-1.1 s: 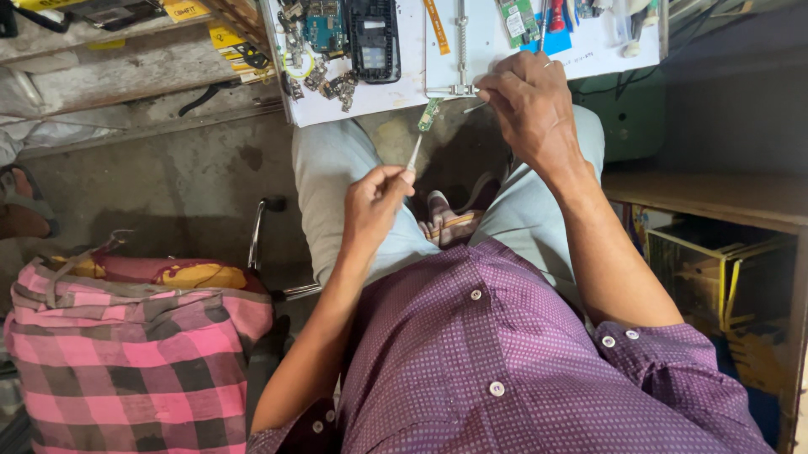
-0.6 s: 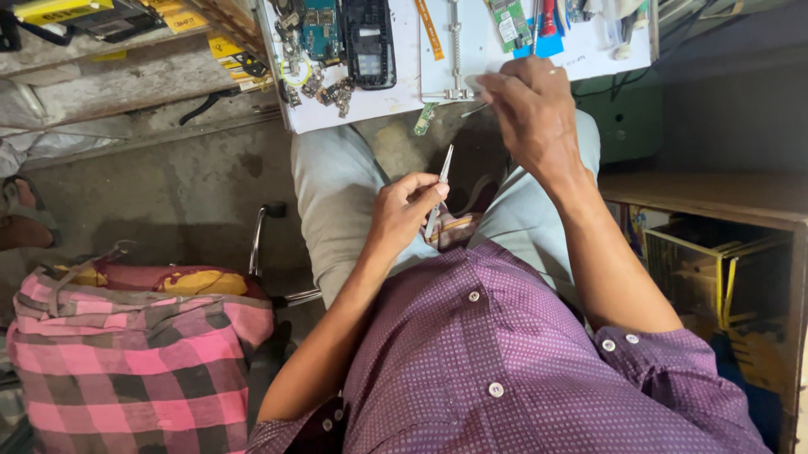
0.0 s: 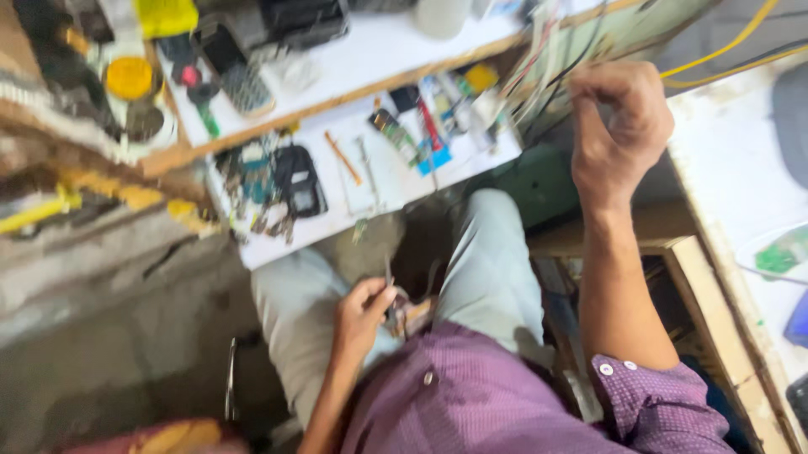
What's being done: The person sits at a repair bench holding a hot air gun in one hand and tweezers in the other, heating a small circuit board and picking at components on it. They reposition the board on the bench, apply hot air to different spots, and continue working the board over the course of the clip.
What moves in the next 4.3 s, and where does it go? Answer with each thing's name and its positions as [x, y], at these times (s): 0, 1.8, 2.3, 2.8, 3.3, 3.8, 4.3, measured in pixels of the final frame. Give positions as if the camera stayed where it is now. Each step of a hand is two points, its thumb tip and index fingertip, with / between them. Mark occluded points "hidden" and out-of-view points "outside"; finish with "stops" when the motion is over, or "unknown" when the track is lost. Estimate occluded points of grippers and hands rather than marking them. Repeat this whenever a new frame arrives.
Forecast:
metal tweezers: [390, 288] [397, 305] [401, 294] [442, 253] [404, 267] [351, 299] [343, 305]
yellow and black hot air gun: hidden hidden [564, 208] [467, 242] [428, 244] [371, 275] [362, 279]
left hand: [391, 291]/[390, 284] [400, 308]/[396, 299] [402, 301]/[406, 292] [475, 272]/[447, 269] [442, 270]/[420, 259] [391, 291]/[379, 271] [380, 298]/[366, 277]

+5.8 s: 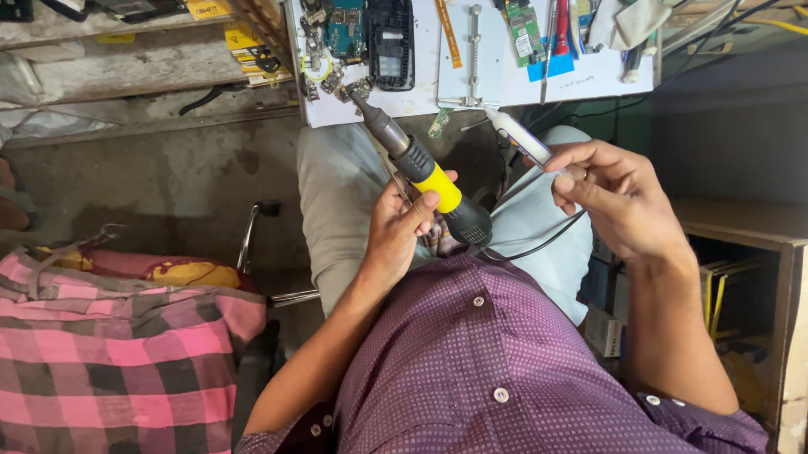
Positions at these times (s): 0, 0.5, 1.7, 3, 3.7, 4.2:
white flux syringe with blue label: [521, 139] [502, 144] [483, 134] stops
right hand: [562, 182]/[555, 165] [523, 175]/[534, 168] [507, 161]/[514, 152] [519, 163]/[517, 154] stops

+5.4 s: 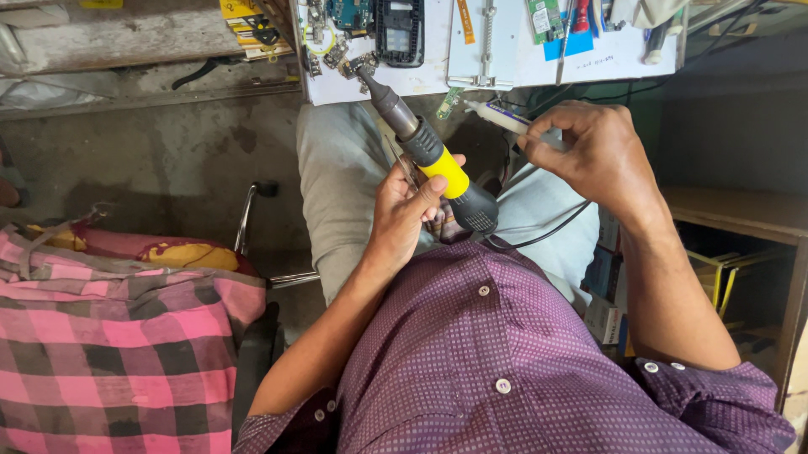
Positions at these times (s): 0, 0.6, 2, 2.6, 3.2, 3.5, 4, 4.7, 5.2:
metal tweezers: [408, 174] [408, 175] [418, 175] [489, 154] [618, 118] [624, 127] [627, 122] [389, 158] [384, 179]
yellow and black hot air gun: [433, 158] [433, 159] [445, 163] [479, 129] [704, 100] [698, 118] [697, 121] [508, 168] [471, 139]
white flux syringe with blue label: [501, 119] [500, 121] [648, 14] outside hidden hidden hidden hidden hidden
left hand: [440, 179]/[441, 157] [440, 179]/[442, 155] [454, 185]/[453, 162] [489, 159]/[481, 128] [690, 161]/[673, 143] [690, 165]/[685, 144] [686, 164]/[670, 106] [386, 168]/[396, 151] [380, 175]/[390, 165]
right hand: [532, 146]/[533, 135] [529, 147]/[533, 137] [630, 32]/[636, 9] [615, 184]/[601, 184] [579, 218]/[652, 156] [627, 193]/[776, 178] [629, 208]/[732, 177] [474, 186]/[480, 171] [453, 153]/[455, 135]

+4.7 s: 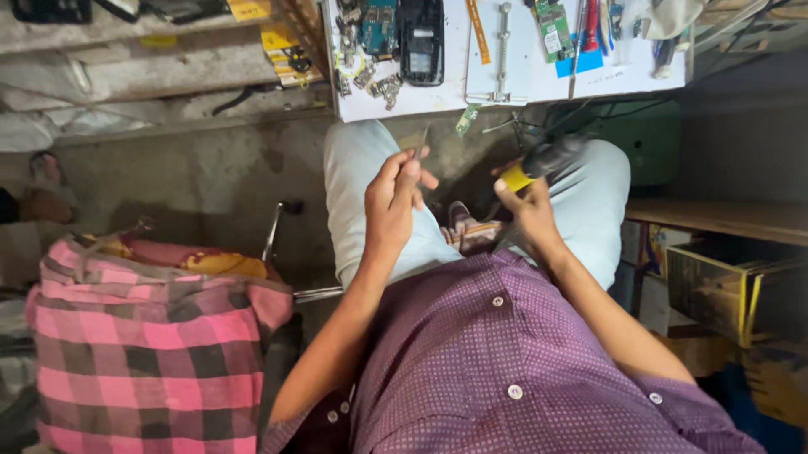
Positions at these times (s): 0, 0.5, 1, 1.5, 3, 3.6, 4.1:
metal tweezers: [418, 154] [412, 177] [446, 159] [465, 161] [498, 182] [511, 179] [513, 182]
yellow and black hot air gun: [533, 166] [495, 141] [495, 117] [500, 108] stops
left hand: [415, 163]/[425, 148] [409, 173]/[418, 164] [443, 162]/[451, 156] [462, 160]/[469, 158] [499, 177]/[502, 181] [513, 178]/[513, 175] [515, 181]/[515, 179]
right hand: [499, 185]/[505, 170] [478, 155]/[480, 138] [480, 129]/[487, 98] [488, 120]/[495, 90] [492, 117]/[498, 94] stops

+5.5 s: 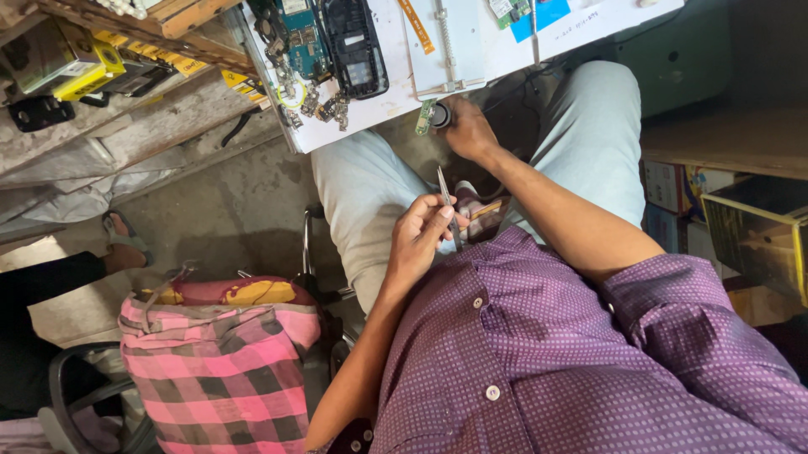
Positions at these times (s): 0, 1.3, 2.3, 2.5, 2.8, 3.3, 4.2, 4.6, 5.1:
metal tweezers: [448, 207] [447, 205] [460, 180] [457, 169] [458, 159] [459, 150] [456, 148] stops
yellow and black hot air gun: [441, 115] [442, 113] [431, 112] [427, 114] [424, 116] [420, 119] stops
left hand: [447, 209]/[453, 202] [446, 208]/[452, 201] [456, 175]/[465, 179] [453, 166]/[463, 172] [453, 157]/[466, 164] [455, 146]/[468, 153] [448, 144]/[462, 151] stops
right hand: [430, 128]/[432, 94] [430, 125]/[432, 95] [417, 129]/[411, 110] [414, 131]/[409, 111] [414, 131]/[410, 114] [422, 142]/[420, 125] stops

